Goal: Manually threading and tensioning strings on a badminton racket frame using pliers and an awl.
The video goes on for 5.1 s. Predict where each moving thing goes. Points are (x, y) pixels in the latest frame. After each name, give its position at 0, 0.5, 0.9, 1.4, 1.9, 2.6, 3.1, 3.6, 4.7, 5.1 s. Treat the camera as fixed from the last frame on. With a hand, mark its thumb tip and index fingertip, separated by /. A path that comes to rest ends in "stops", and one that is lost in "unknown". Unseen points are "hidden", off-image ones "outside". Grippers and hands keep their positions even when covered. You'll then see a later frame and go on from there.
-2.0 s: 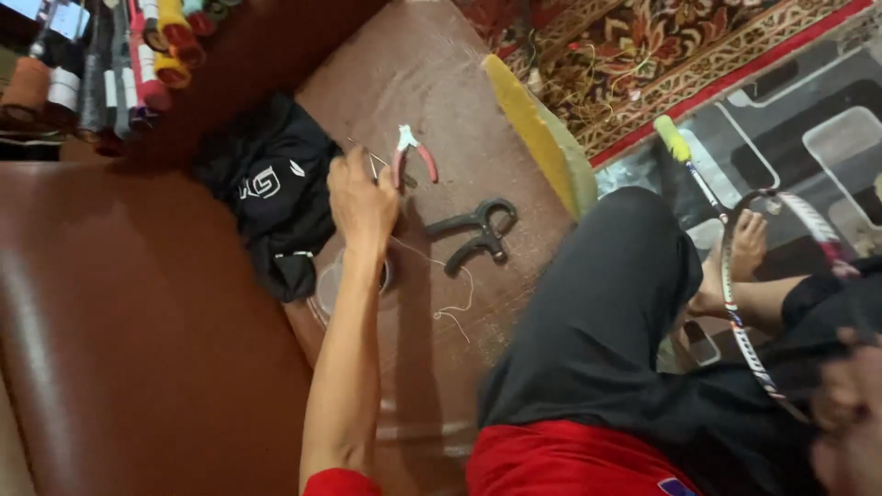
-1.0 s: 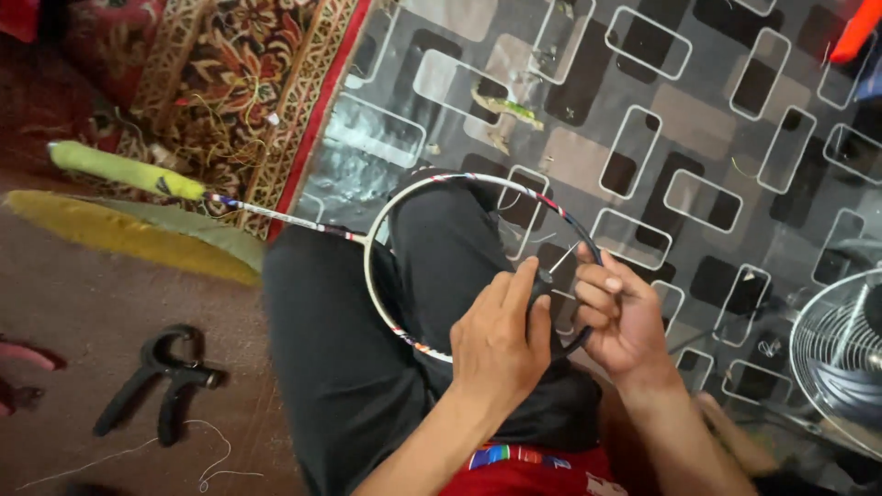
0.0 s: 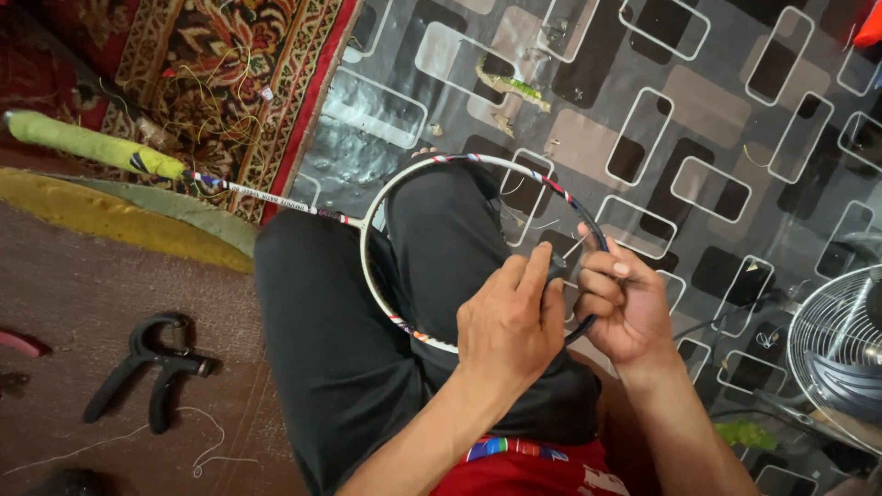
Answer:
badminton racket with yellow grip: (364, 225) (356, 232) (361, 238) (378, 214) (384, 239) (395, 213) (389, 221) (394, 215) (400, 210) (396, 217)
black-handled awl: (557, 269) (562, 253) (553, 260) (554, 231) (583, 232) (575, 224) (566, 244) (593, 232) (605, 250) (591, 249)
left hand: (556, 281)/(549, 245) (547, 272)/(547, 237) (558, 240)/(565, 259) (573, 228)/(571, 222) (587, 243)/(578, 220) (582, 240)/(562, 237) (585, 209)/(581, 244) (605, 241)/(569, 239) (619, 261)/(603, 239) (602, 256)/(589, 246)
right hand: (612, 243)/(584, 222) (599, 245)/(570, 218) (600, 232)/(583, 218) (612, 212)/(604, 211) (611, 226)/(610, 230) (597, 213)/(595, 230) (616, 219)/(599, 207) (621, 222)/(602, 201) (659, 234)/(636, 238) (644, 233)/(622, 237)

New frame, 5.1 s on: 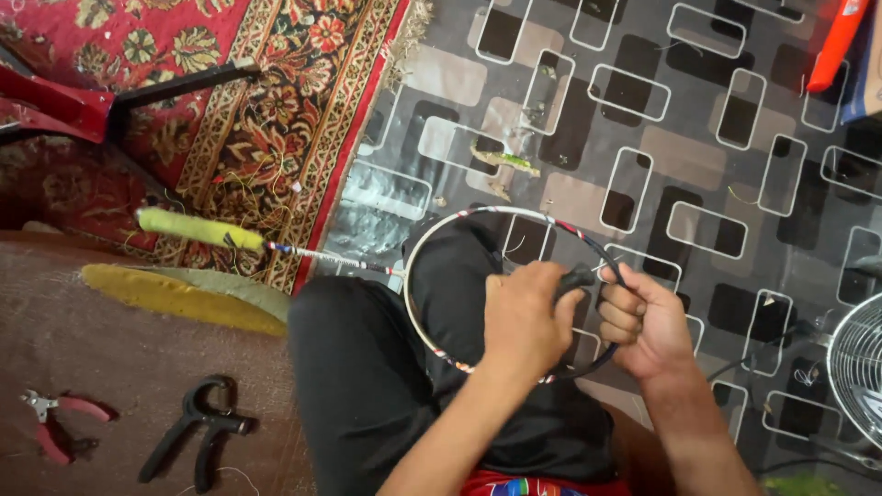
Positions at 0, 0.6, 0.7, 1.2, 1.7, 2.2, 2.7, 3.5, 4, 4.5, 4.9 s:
badminton racket with yellow grip: (407, 274) (395, 286) (395, 287) (391, 274) (389, 268) (398, 264) (336, 271) (353, 269) (366, 268) (413, 246) (422, 238)
black-handled awl: (571, 282) (560, 281) (557, 283) (556, 286) (555, 280) (532, 302) (334, 438) (373, 442) (379, 436) (408, 388) (418, 364)
left hand: (579, 287)/(569, 280) (567, 292)/(552, 290) (564, 294)/(552, 291) (559, 293)/(546, 286) (546, 293)/(542, 296) (537, 313)/(521, 303) (340, 440)/(323, 415) (381, 453)/(359, 425) (385, 451)/(365, 419) (400, 388)/(417, 408) (424, 374)/(404, 359)
right hand: (623, 267)/(603, 272) (570, 272)/(593, 288) (570, 272)/(593, 289) (565, 283)/(597, 296) (565, 283)/(595, 294) (615, 259)/(598, 282) (414, 365)/(407, 357) (403, 397)/(405, 394) (402, 406)/(404, 400) (426, 377)/(436, 394) (434, 381)/(445, 387)

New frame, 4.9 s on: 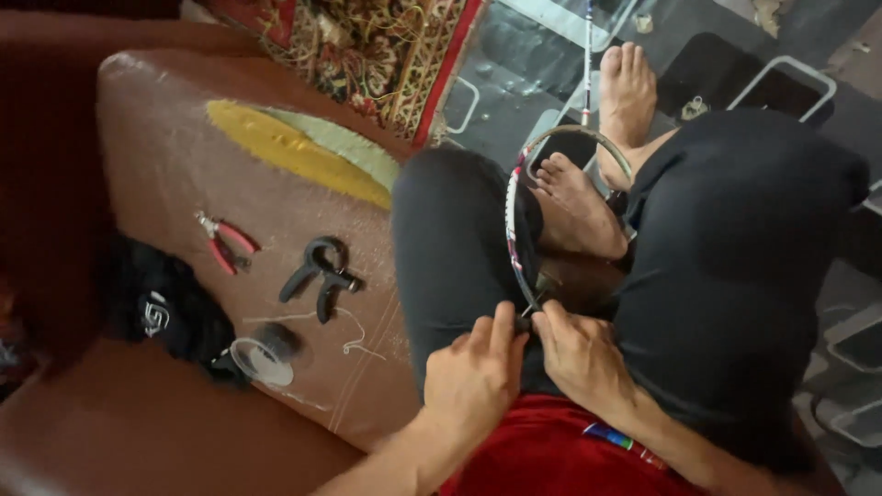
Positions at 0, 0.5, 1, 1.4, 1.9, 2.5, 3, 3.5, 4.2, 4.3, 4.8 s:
badminton racket with yellow grip: (584, 130) (581, 126) (583, 125) (583, 125) (582, 122) (562, 122) (558, 146) (544, 149) (510, 161) (503, 171) (492, 174)
black-handled awl: (520, 324) (515, 315) (519, 306) (520, 308) (521, 300) (493, 307) (494, 316) (495, 332) (497, 364) (496, 372) (495, 374)
left hand: (523, 337)/(505, 311) (525, 316)/(507, 349) (528, 307)/(521, 334) (529, 317)/(503, 338) (528, 302)/(519, 330) (507, 320)/(486, 317) (499, 325)/(499, 321) (502, 352)/(482, 343) (505, 381)/(483, 388) (502, 376)/(495, 397) (502, 388)/(488, 404)
right hand: (538, 324)/(547, 334) (535, 320)/(547, 330) (541, 318)/(552, 331) (539, 319)/(551, 330) (536, 316)/(547, 327) (517, 312)/(526, 319) (518, 319)/(530, 332) (514, 328)/(533, 348) (515, 356)/(535, 371) (518, 357)/(537, 374) (515, 362)/(538, 381)

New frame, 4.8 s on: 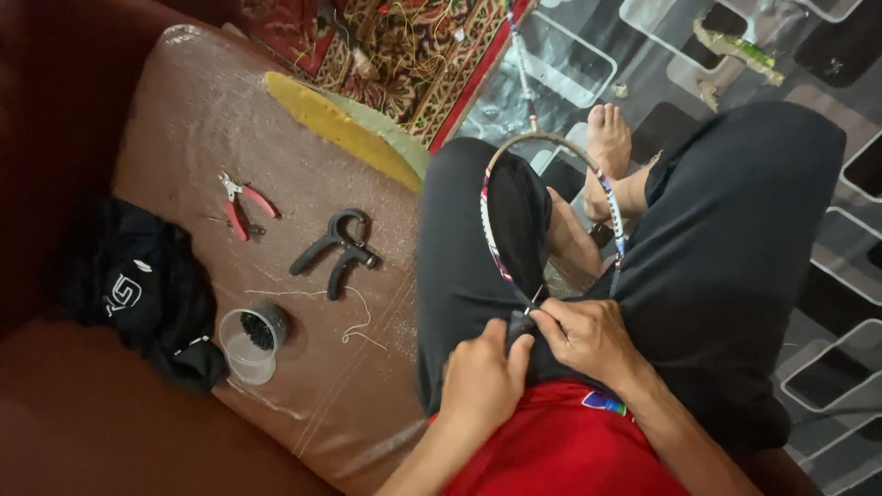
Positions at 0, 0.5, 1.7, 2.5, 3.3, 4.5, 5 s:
badminton racket with yellow grip: (535, 134) (530, 135) (556, 140) (567, 140) (551, 136) (542, 132) (533, 119)
black-handled awl: (518, 327) (517, 331) (527, 309) (533, 290) (524, 322) (319, 275) (319, 275)
left hand: (526, 339)/(509, 359) (523, 347)/(501, 355) (536, 325)/(511, 328) (532, 305)/(521, 293) (527, 309)/(534, 339) (237, 326)/(231, 321) (262, 340)/(268, 335)
right hand: (539, 313)/(560, 332) (535, 314)/(558, 334) (541, 293)/(563, 316) (544, 290)/(561, 308) (546, 296)/(567, 316) (576, 263)/(585, 247) (556, 266)/(558, 251)

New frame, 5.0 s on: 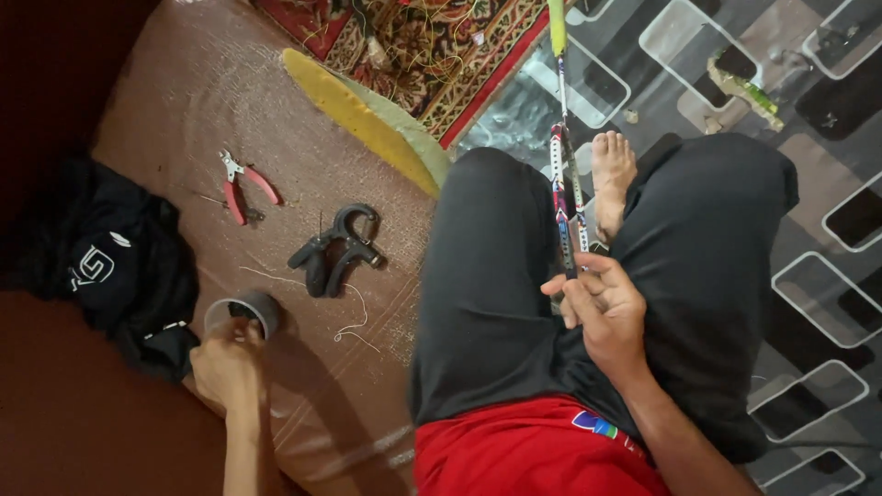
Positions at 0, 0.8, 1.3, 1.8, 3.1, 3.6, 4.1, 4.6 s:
left hand: (246, 329)/(253, 323) (215, 328)/(207, 327) (486, 287)/(477, 277) (522, 277)/(513, 275) (517, 279)/(520, 279) (523, 272)/(526, 279) (528, 266)/(532, 273) (526, 265)/(530, 270)
right hand: (571, 282)/(573, 267) (567, 286)/(563, 274) (547, 291)/(537, 282) (538, 289)/(528, 281) (537, 286)/(527, 283) (536, 283)/(528, 282) (537, 280)/(530, 284) (538, 276)/(532, 277)

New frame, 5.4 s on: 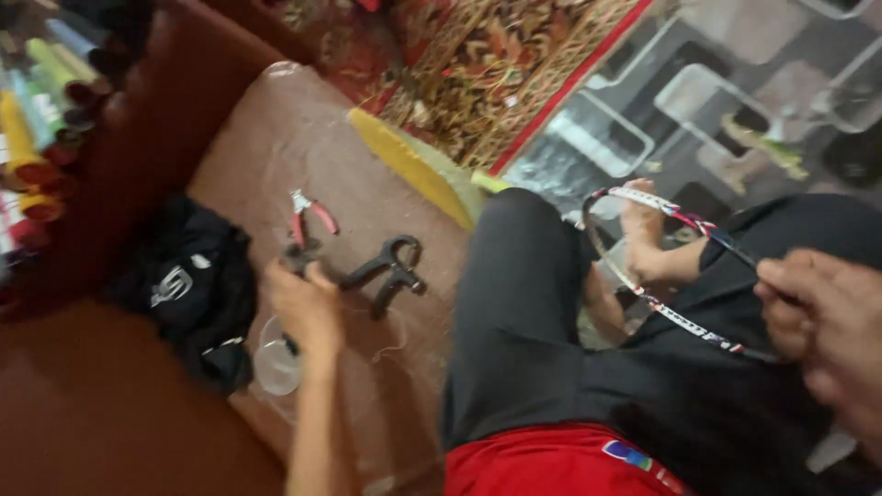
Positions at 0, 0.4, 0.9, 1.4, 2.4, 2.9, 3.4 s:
badminton racket with yellow grip: (586, 220) (604, 210) (578, 211) (583, 210) (569, 199) (575, 217) (581, 193)
black hand-grip style clamp tool: (390, 270) (394, 269) (507, 207) (633, 236) (645, 208) (640, 226) (635, 188)
left hand: (316, 270)/(292, 267) (397, 300)/(383, 294) (516, 259)/(510, 221) (638, 268)/(638, 245) (619, 270)/(661, 238) (614, 273)/(623, 239) (606, 255)/(621, 214)
right hand: (762, 265)/(785, 296) (742, 221)/(773, 250) (711, 225)/(713, 251) (712, 246)/(700, 252) (692, 245)/(684, 246) (701, 259)/(689, 262) (707, 228)/(704, 237)

